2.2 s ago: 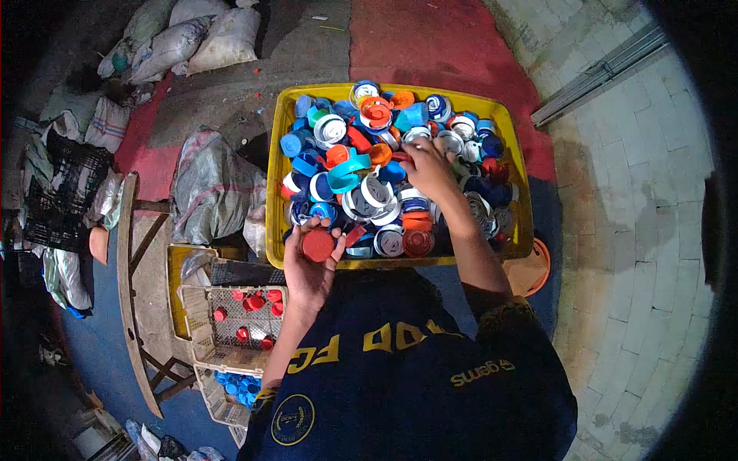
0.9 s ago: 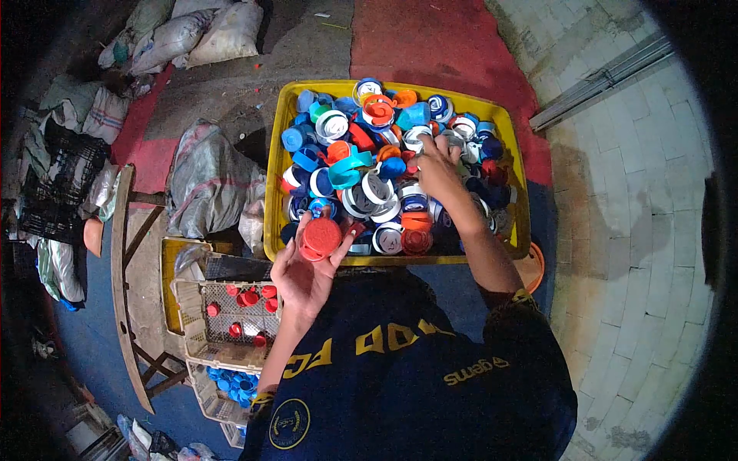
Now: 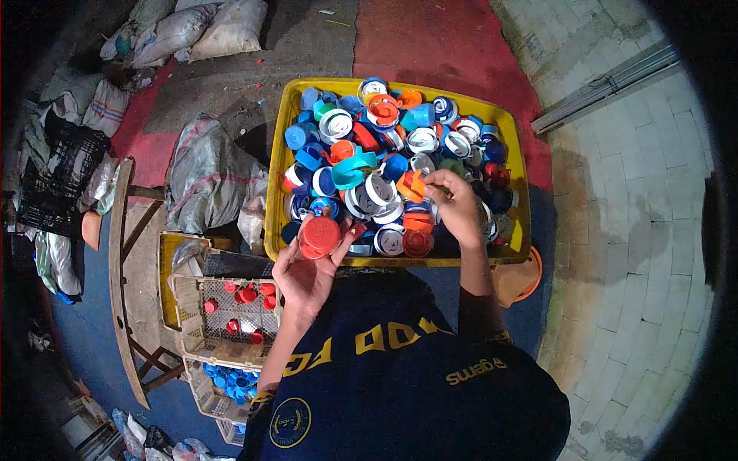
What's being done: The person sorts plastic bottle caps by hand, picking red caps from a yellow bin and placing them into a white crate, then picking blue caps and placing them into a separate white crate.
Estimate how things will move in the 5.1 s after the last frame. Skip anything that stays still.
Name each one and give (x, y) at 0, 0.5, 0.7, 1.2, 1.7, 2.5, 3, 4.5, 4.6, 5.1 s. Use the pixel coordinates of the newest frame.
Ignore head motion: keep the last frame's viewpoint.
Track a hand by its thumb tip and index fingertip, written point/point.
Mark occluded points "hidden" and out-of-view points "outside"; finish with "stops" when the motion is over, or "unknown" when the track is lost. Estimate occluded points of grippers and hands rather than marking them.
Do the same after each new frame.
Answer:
stack of red caps: (319, 236) (320, 236) (318, 235) (303, 232) (292, 240) (284, 235) (281, 240) (268, 242) (272, 242) (277, 240)
red screw cap: hidden (430, 175) (405, 184) (299, 272) (294, 276) (287, 272) (283, 277) (269, 280) (272, 279) (276, 276)
large red cap with loop: (366, 136) (366, 136) (366, 136) (366, 136) (366, 136) (384, 156) (304, 249) (294, 255) (298, 255) (303, 253)
small red cap: hidden hidden hidden hidden hidden hidden hidden (344, 193) (348, 198) (362, 188)
left hand: (295, 239)/(314, 213) (294, 241)/(313, 212) (290, 238)/(311, 211) (261, 239)/(289, 213) (256, 247)/(279, 219) (252, 246)/(278, 212) (248, 252)/(274, 221) (236, 252)/(266, 225) (239, 250)/(270, 225) (244, 248)/(274, 221)
right hand: (424, 187)/(424, 181) (438, 184)/(438, 180) (419, 202)/(422, 199) (320, 293)/(308, 285) (372, 142)/(380, 136) (412, 147)/(396, 149) (316, 230)/(309, 217) (338, 215)/(338, 177) (342, 217)/(346, 181) (345, 205)/(358, 173)

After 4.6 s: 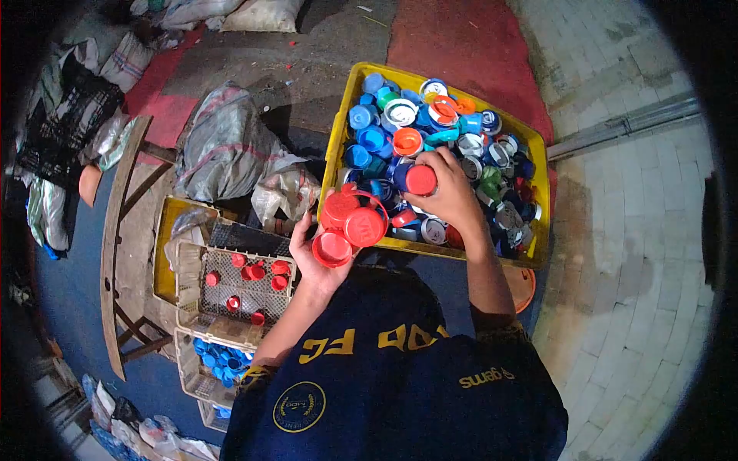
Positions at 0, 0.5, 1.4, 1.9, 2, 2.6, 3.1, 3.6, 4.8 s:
stack of red caps: (339, 210) (346, 208) (338, 237) (252, 327) (238, 326) hidden hidden hidden hidden
red screw cap: (332, 248) (337, 246) (346, 276) (269, 343) (254, 340) hidden hidden hidden hidden
large red cap with loop: (364, 227) (371, 226) (365, 244) (257, 329) (243, 327) hidden hidden hidden hidden
small red cap: (421, 180) (442, 173) (376, 249) (257, 318) (243, 317) hidden hidden hidden hidden
plain red cap: (404, 218) (404, 218) (404, 218) (404, 218) (404, 218) (404, 218) (404, 218) (421, 214) (459, 246)
left hand: (302, 212)/(338, 192) (309, 210)/(342, 189) (310, 254)/(333, 227) (245, 346)/(245, 326) (235, 346)/(233, 325) (235, 321)/(248, 305) (262, 251)/(275, 238) (343, 231)/(363, 221) (462, 232)/(474, 226)
right hand: (410, 197)/(423, 164) (422, 185)/(442, 158) (362, 264)/(365, 220) (252, 318)/(247, 308) (239, 318)/(237, 311) (256, 306)/(256, 302) (403, 223)/(400, 209) (425, 227)/(433, 207) (532, 195)/(536, 175)

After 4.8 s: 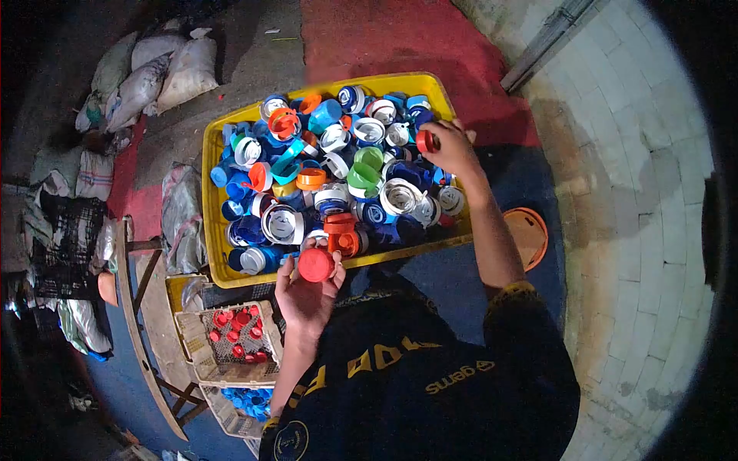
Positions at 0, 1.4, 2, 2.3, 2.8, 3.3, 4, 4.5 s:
red cap with creased top: (427, 141) (325, 260) (331, 259) (342, 257) (349, 248) (354, 243) (355, 247) (356, 251)
red flip lid: hidden hidden (428, 159) (420, 168) (421, 164) (355, 265) (353, 271) (353, 274)
wide red lid: hidden hidden hidden hidden hidden hidden (446, 217) (411, 202)
left hand: (290, 258)/(312, 242) (292, 251)/(319, 231) (301, 250)/(328, 231) (313, 246)/(342, 227) (321, 241)/(351, 222) (324, 230)/(353, 214) (328, 235)/(355, 218) (334, 243)/(354, 228)
right hand: (431, 153)/(426, 127) (440, 158)/(438, 146) (425, 175)/(421, 140) (411, 184)/(420, 153) (405, 180)/(422, 153) (365, 295)/(359, 250) (446, 218)/(444, 210) (417, 208)/(419, 201)

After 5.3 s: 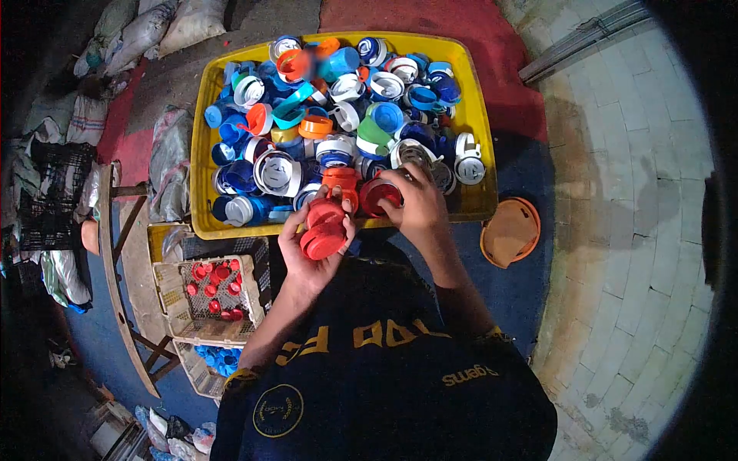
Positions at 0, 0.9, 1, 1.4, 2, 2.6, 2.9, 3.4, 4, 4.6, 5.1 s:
red cap with creased top: (325, 216) (342, 216) (340, 211) (300, 218) (190, 305) hidden hidden hidden hidden hidden hidden
red flip lid: (324, 241) (337, 240) (336, 234) (303, 243) (202, 316) hidden hidden hidden hidden hidden hidden
wide red lid: (379, 197) (405, 173) (413, 171) (340, 214) (202, 291) hidden hidden hidden hidden hidden hidden
pale red cap: hidden hidden hidden hidden hidden hidden hidden hidden (343, 65) (343, 65) (393, 62)
left hand: (301, 207)/(324, 188) (318, 202)/(348, 189) (313, 197)/(346, 185) (271, 221)/(295, 188) (177, 318)/(178, 292) (178, 348)/(188, 326) (179, 341)/(191, 320) (184, 289)/(192, 278) (199, 257)/(205, 244) (223, 224)/(217, 220) (230, 200)/(228, 197)
right hand: (384, 198)/(387, 177) (439, 151)/(417, 151) (453, 149)/(426, 144) (360, 184)/(341, 176) (194, 277)/(192, 271) (172, 310)/(184, 304) (180, 306)/(187, 306) (215, 281)/(219, 273) (344, 160)/(345, 146) (330, 132)/(341, 110) (385, 74)/(395, 57)

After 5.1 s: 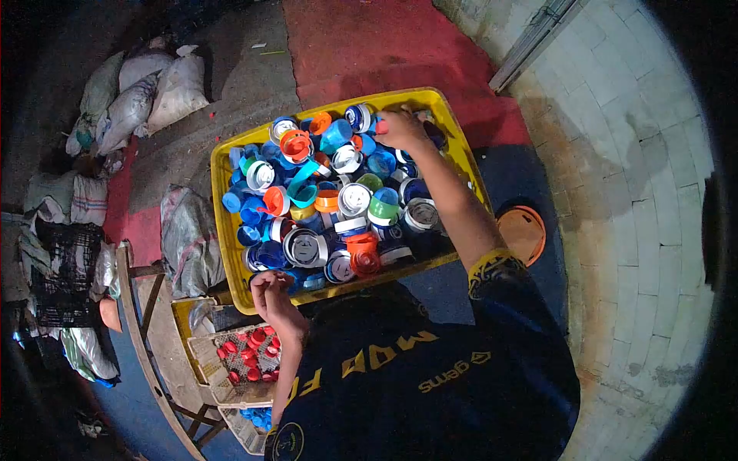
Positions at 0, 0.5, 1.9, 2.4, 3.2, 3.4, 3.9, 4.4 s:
pale red cap: (382, 127) (364, 164) (254, 283) (269, 266) (285, 268) (288, 261) (296, 263) (299, 257)
red cap with cross slit: hidden hidden (430, 153) (289, 285) (286, 287) (286, 280) (293, 282) (299, 276)
left hand: (273, 280)/(270, 278) (281, 259)/(283, 248) (237, 286)/(251, 260) (249, 270)/(263, 239) (261, 269)/(269, 246) (260, 262)/(269, 238) (269, 264)/(279, 240) (273, 256)/(288, 234)
right hand: (377, 138)/(381, 119) (353, 169)/(359, 159) (433, 149)/(441, 149) (301, 271)/(303, 272) (397, 190)/(422, 173) (357, 178)/(377, 157) (449, 198)/(449, 189) (460, 201)/(463, 193)

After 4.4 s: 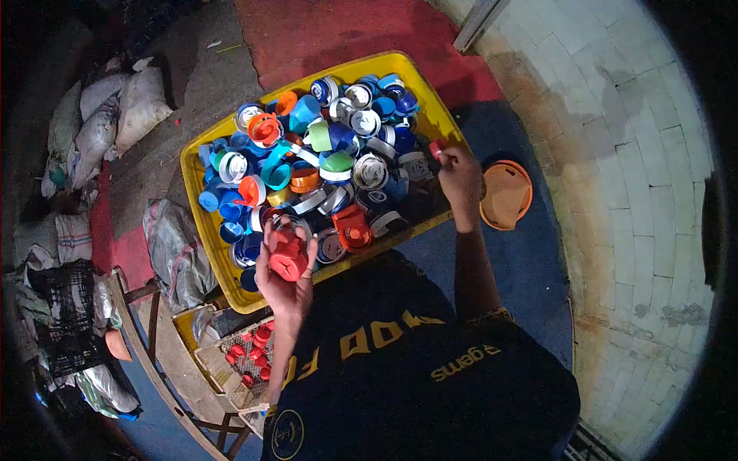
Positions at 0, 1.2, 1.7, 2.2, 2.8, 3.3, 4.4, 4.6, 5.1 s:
pale red cap: (285, 242) (330, 261) (396, 265) (394, 280) (373, 264) (366, 263) (365, 258) stops
red cap with cross slit: (288, 263) (331, 278) (402, 277) (403, 290) (379, 275) (374, 273) stops
smooth red cap: (439, 151) (331, 296) (409, 292) (413, 306) (388, 290) (384, 288) (385, 284) stops
small red cap: hidden hidden hidden hidden (395, 171) (392, 186) (412, 178) (411, 182) (412, 185)
white cap: hidden hidden hidden hidden (383, 176) (382, 192) (403, 190) (401, 195) (388, 199)
left hand: (258, 247)/(269, 220) (303, 266)/(317, 236) (377, 277)/(372, 248) (380, 295)/(372, 267) (354, 277)/(347, 248) (349, 276)/(342, 248) (350, 270)/(344, 246) stops
right hand: (442, 158)/(445, 150) (414, 210)/(415, 202) (401, 163)/(388, 155) (393, 164)/(379, 150) (397, 185)/(389, 158) (390, 202)/(383, 173) (410, 195)/(405, 170) (408, 197)/(403, 174) (413, 177)/(411, 170)

